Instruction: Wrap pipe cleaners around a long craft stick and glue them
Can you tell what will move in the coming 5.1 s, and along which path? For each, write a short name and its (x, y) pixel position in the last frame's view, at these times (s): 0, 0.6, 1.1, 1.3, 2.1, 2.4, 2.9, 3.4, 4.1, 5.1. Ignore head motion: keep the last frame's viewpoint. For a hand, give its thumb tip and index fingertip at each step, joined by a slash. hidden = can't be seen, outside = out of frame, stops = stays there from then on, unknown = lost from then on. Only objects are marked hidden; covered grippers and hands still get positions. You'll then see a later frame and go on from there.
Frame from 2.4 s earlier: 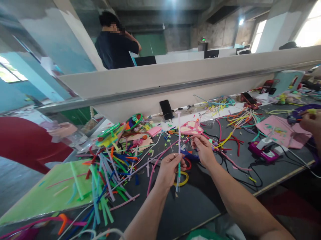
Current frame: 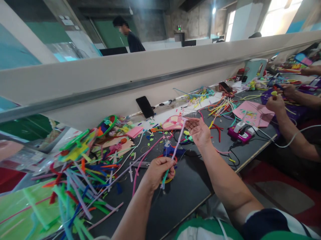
long stick wrapped with lilac and teal pipe cleaners: (176, 151) (158, 145) (161, 145) (163, 144) (161, 145) (161, 145) (160, 144) (164, 145) (168, 145) (171, 144)
left hand: (175, 161)/(175, 164) (162, 152)/(164, 153) (165, 154)/(168, 156) (166, 154)/(168, 157) (164, 153)/(167, 155) (164, 154)/(167, 155) (164, 154)/(166, 155) (167, 156)/(170, 158) (170, 158)/(172, 160) (172, 158)/(174, 161)
right hand: (201, 118)/(193, 120) (186, 123)/(179, 123) (172, 138)/(164, 136) (172, 140)/(162, 138) (170, 140)/(172, 141) (170, 141)/(172, 142) (170, 143)/(164, 137) (173, 147)/(162, 141) (177, 152)/(161, 139) (178, 153)/(162, 136)

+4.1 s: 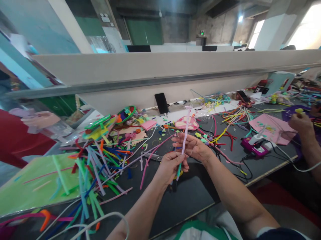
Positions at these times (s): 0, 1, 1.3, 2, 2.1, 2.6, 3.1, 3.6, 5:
long stick wrapped with lilac and teal pipe cleaners: (185, 142) (187, 142) (187, 143) (190, 144) (190, 144) (191, 145) (192, 147) (181, 143) (182, 144)
right hand: (195, 150)/(180, 135) (196, 152)/(180, 133) (195, 151)/(181, 133) (198, 152)/(181, 136) (198, 153)/(181, 136) (199, 153)/(182, 137) (201, 150)/(182, 134) (193, 138)/(184, 132) (192, 136)/(191, 130)

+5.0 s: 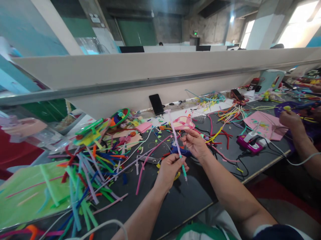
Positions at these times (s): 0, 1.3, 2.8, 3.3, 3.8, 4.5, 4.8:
long stick wrapped with lilac and teal pipe cleaners: (178, 145) (177, 145) (180, 137) (183, 137) (178, 141) (176, 140) (168, 135)
left hand: (185, 158)/(184, 161) (184, 157)/(183, 159) (179, 154)/(180, 155) (169, 133)/(172, 131) (165, 135)/(165, 132) (178, 138)/(182, 135) (172, 133)/(175, 134)
right hand: (187, 137)/(186, 131) (191, 134)/(186, 133) (180, 141)/(177, 141) (182, 138)/(179, 139) (177, 141)/(174, 142) (176, 143)/(174, 148) (182, 136)/(179, 138)

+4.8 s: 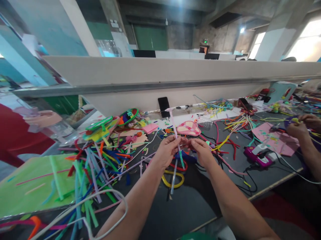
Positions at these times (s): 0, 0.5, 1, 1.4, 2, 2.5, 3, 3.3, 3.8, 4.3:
long stick wrapped with lilac and teal pipe cleaners: (177, 139) (183, 146) (186, 144) (183, 140) (183, 141) (184, 140) (185, 139) (183, 138) (185, 139) (175, 136)
left hand: (182, 138)/(184, 139) (186, 141)/(188, 143) (192, 149)/(190, 143) (190, 148)/(188, 145) (189, 149)/(188, 146) (188, 146)/(188, 145) (187, 144)/(190, 143) (186, 143)/(188, 141) (188, 144)/(189, 143) (181, 141)/(181, 139)
right hand: (191, 142)/(187, 143) (195, 140)/(195, 141) (199, 138)/(199, 139) (198, 138)/(197, 140) (197, 138)/(196, 142) (198, 138)/(195, 141) (195, 139)/(193, 139) (193, 140)/(192, 140) (193, 141)/(192, 143) (190, 140)/(189, 140)

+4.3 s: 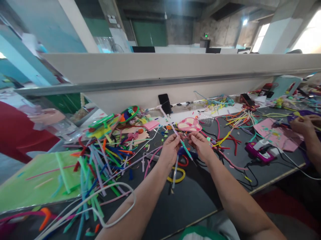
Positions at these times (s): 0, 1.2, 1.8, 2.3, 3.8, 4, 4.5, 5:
long stick wrapped with lilac and teal pipe cleaners: (175, 132) (173, 140) (172, 148) (168, 144) (189, 136) stops
left hand: (181, 137)/(181, 135) (179, 139)/(181, 134) (176, 135)/(178, 137) (176, 135)/(178, 137) (194, 144)/(193, 143) (194, 144)/(194, 144) (196, 148)/(193, 152) (196, 148)/(193, 151)
right hand: (191, 136)/(190, 135) (181, 148)/(182, 153) (180, 152)/(181, 155) (180, 151)/(181, 154) (201, 134)/(201, 133) (201, 135)/(201, 133) (199, 136)/(199, 139) (198, 136)/(198, 138)

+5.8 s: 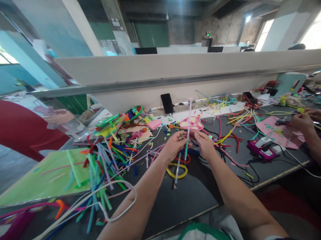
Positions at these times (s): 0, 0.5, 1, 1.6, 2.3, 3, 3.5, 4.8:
long stick wrapped with lilac and teal pipe cleaners: (189, 131) (189, 131) (189, 131) (191, 131) (194, 130) (190, 131) (189, 129) (194, 118)
left hand: (190, 140)/(189, 135) (193, 142)/(187, 128) (191, 141)/(185, 127) (194, 143)/(187, 128) (194, 144)/(189, 128) (192, 142)/(186, 126) (191, 140)/(181, 125) (192, 147)/(183, 134)
right hand: (194, 134)/(190, 131) (195, 133)/(191, 131) (202, 130)/(199, 126) (207, 129)/(204, 125) (206, 129)/(203, 125) (208, 128)/(203, 124) (192, 138)/(189, 135) (189, 143)/(188, 143)

